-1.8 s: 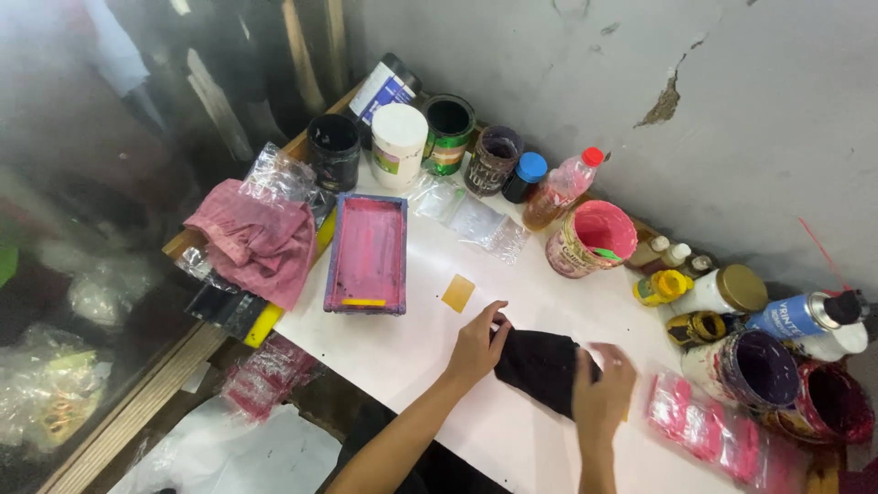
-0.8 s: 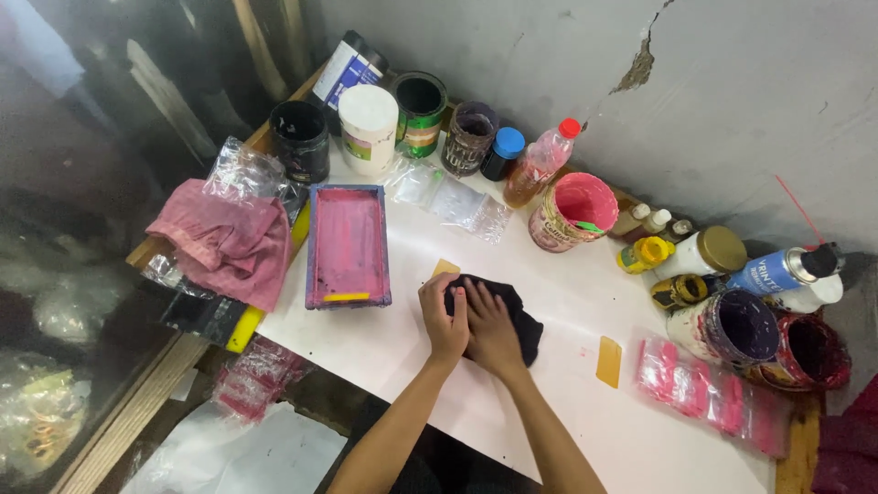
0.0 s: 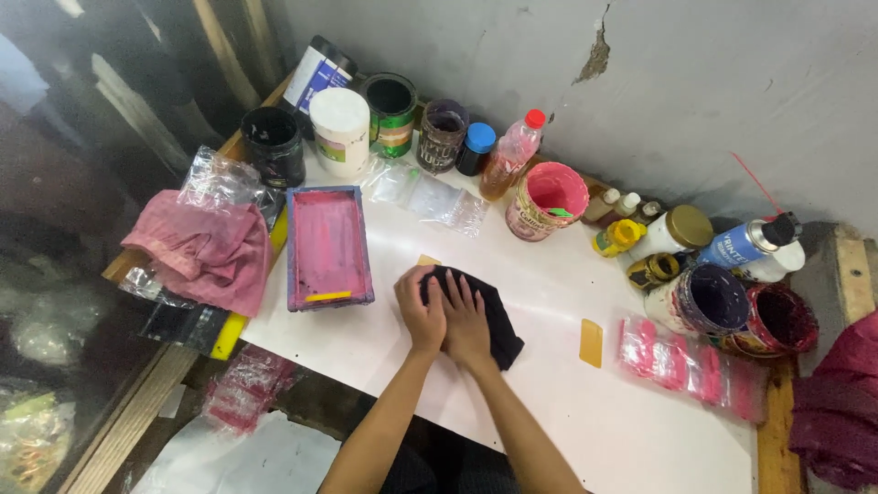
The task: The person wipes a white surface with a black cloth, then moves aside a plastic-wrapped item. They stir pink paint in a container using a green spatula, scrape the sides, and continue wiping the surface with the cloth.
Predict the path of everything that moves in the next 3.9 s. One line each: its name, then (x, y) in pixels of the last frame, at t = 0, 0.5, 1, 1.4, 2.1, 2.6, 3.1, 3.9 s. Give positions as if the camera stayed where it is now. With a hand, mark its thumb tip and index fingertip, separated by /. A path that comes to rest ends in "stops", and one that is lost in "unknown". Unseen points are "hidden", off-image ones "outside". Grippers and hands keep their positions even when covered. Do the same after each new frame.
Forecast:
black cloth: (473, 314) (523, 311) (483, 305) (503, 327) (552, 296) (567, 361) (563, 346) (494, 343)
left hand: (431, 278)/(432, 269) (427, 275)/(425, 265) (427, 276)/(427, 267) (424, 274)/(425, 265) (427, 276)/(427, 267) (430, 279)/(432, 269) (435, 276)/(434, 269) (498, 314)/(492, 295)
right hand: (434, 331)/(436, 285) (504, 301)/(518, 283) (462, 293)/(468, 269) (465, 315)/(476, 289) (546, 283)/(557, 267) (549, 348)/(567, 326) (543, 327)/(559, 309) (492, 342)/(490, 312)

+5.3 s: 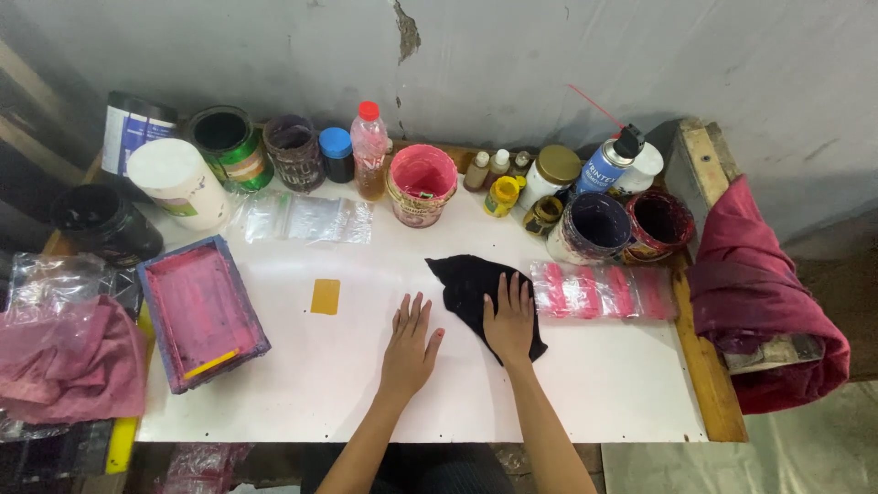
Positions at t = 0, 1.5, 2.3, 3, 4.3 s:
black cloth: (487, 301) (461, 348) (436, 312) (469, 282) (302, 389)
left hand: (444, 331)/(431, 302) (447, 357)/(448, 345) (390, 321)/(389, 308) (329, 316)/(329, 307) (331, 371)/(334, 356)
right hand: (486, 298)/(502, 276) (472, 319)/(466, 308) (405, 302)/(429, 280) (445, 275)/(454, 254) (288, 384)/(274, 353)

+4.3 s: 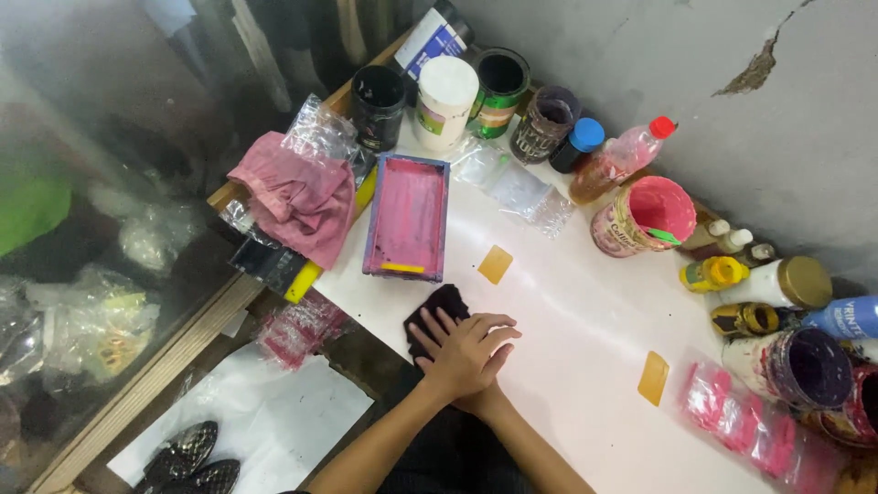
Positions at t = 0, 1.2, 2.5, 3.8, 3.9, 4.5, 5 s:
black cloth: (438, 327) (472, 278) (494, 302) (553, 279) (581, 299) (542, 287) (640, 302)
left hand: (511, 344)/(517, 332) (508, 316)/(501, 287) (491, 295)/(497, 277) (506, 300)/(499, 274) stops
right hand: (429, 315)/(432, 283) (455, 309)/(453, 269) (498, 271)/(489, 283) (531, 269)/(536, 246) (558, 289)/(563, 266) (515, 277)/(521, 254) (617, 281)/(627, 264)

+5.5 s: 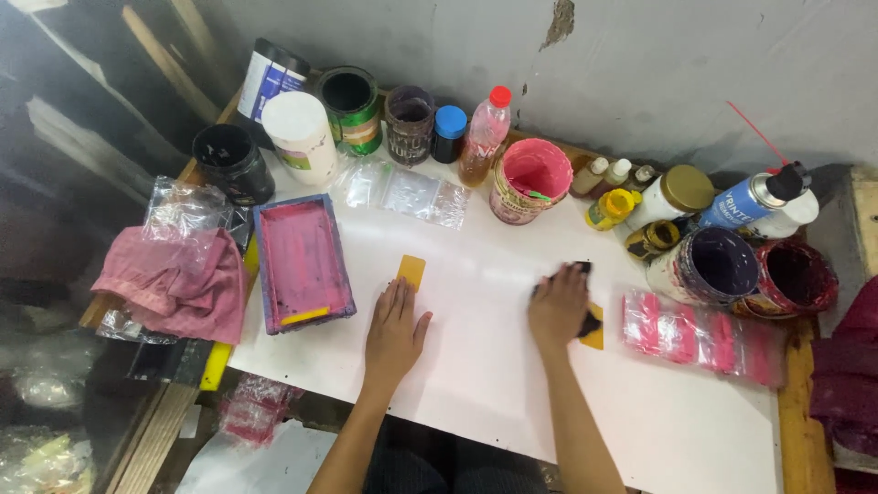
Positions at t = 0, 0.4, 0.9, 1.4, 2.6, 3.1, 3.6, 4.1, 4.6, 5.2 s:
black cloth: (567, 301) (495, 272) (569, 261) (504, 288) (582, 267) (578, 351) (591, 291) (593, 383) (553, 387) (614, 412)
left hand: (430, 312)/(413, 286) (431, 311)/(413, 284) (430, 311)/(413, 284) (424, 308)/(413, 283) (447, 290)/(428, 264) (447, 292)/(428, 264) (448, 292)/(428, 264) (446, 293)/(429, 260) (449, 293)/(430, 264) (450, 296)/(431, 269)
right hand: (545, 280)/(565, 265) (469, 266)/(475, 242) (547, 243)/(558, 227) (476, 287)/(485, 261) (559, 251)/(569, 232) (552, 337)/(569, 314) (568, 272)/(588, 256) (566, 367)/(586, 343) (517, 378)/(533, 349) (589, 382)/(615, 366)

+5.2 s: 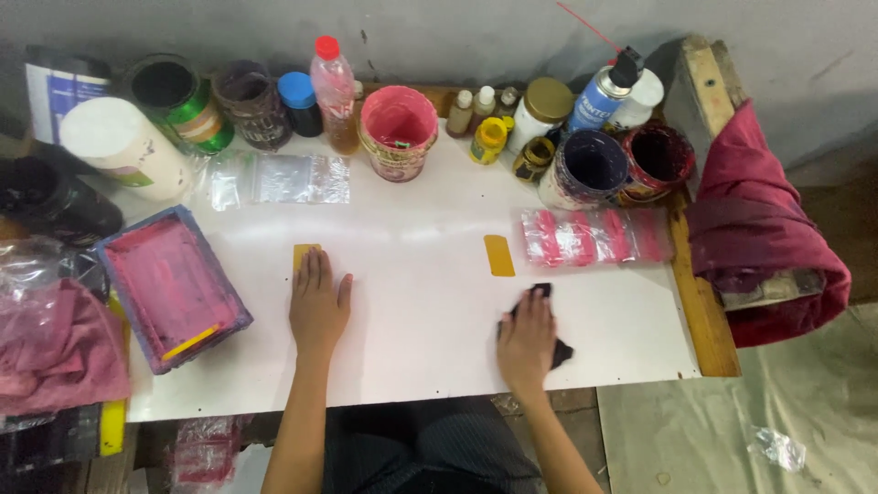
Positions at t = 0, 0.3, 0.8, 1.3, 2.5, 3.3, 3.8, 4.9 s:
black cloth: (534, 332) (454, 305) (433, 289) (420, 302) (447, 287) (479, 209) (405, 221) (479, 224)
left hand: (350, 276)/(325, 255) (349, 276)/(325, 255) (350, 275)/(325, 253) (426, 316)/(405, 295) (364, 276)/(359, 263) stops
right hand: (506, 313)/(526, 291) (422, 306)/(434, 276) (401, 292)/(409, 263) (417, 284)/(406, 271) (435, 277)/(457, 260) (460, 203)/(470, 179) (386, 221)/(382, 194) (458, 218)/(471, 193)

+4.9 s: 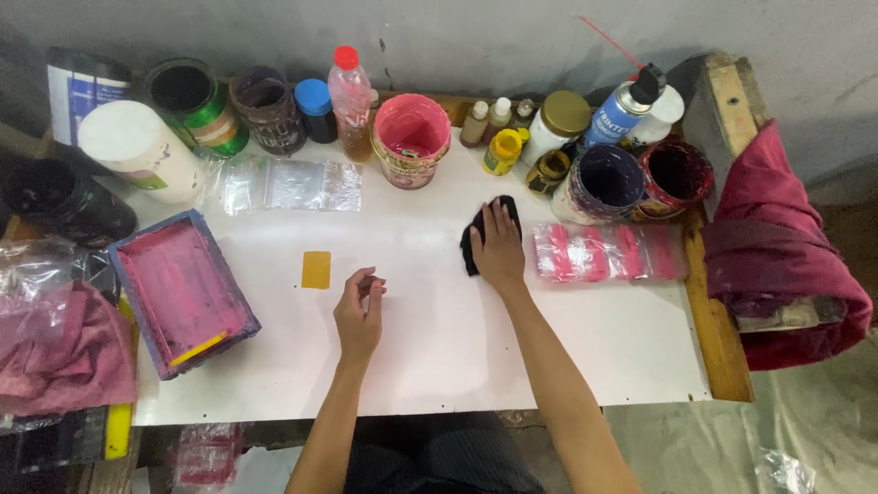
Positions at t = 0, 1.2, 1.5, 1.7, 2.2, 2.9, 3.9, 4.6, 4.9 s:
black cloth: (491, 236) (458, 322) (414, 313) (413, 330) (465, 241) (458, 211) (383, 268) (310, 273) (293, 261)
left hand: (378, 284)/(374, 273) (383, 288)/(386, 292) (377, 285)/(379, 304) (357, 285)/(368, 313) (325, 300)/(366, 325) (319, 293)/(360, 301) (341, 284)/(367, 300) (299, 306)/(294, 298) (292, 301)/(265, 285)
right hand: (471, 229)/(484, 204) (441, 329)/(431, 307) (377, 322)/(381, 286) (384, 348)/(376, 321) (434, 232)/(444, 208) (433, 206)/(432, 184) (359, 282)/(349, 253) (294, 299)/(273, 277) (268, 285)/(250, 267)

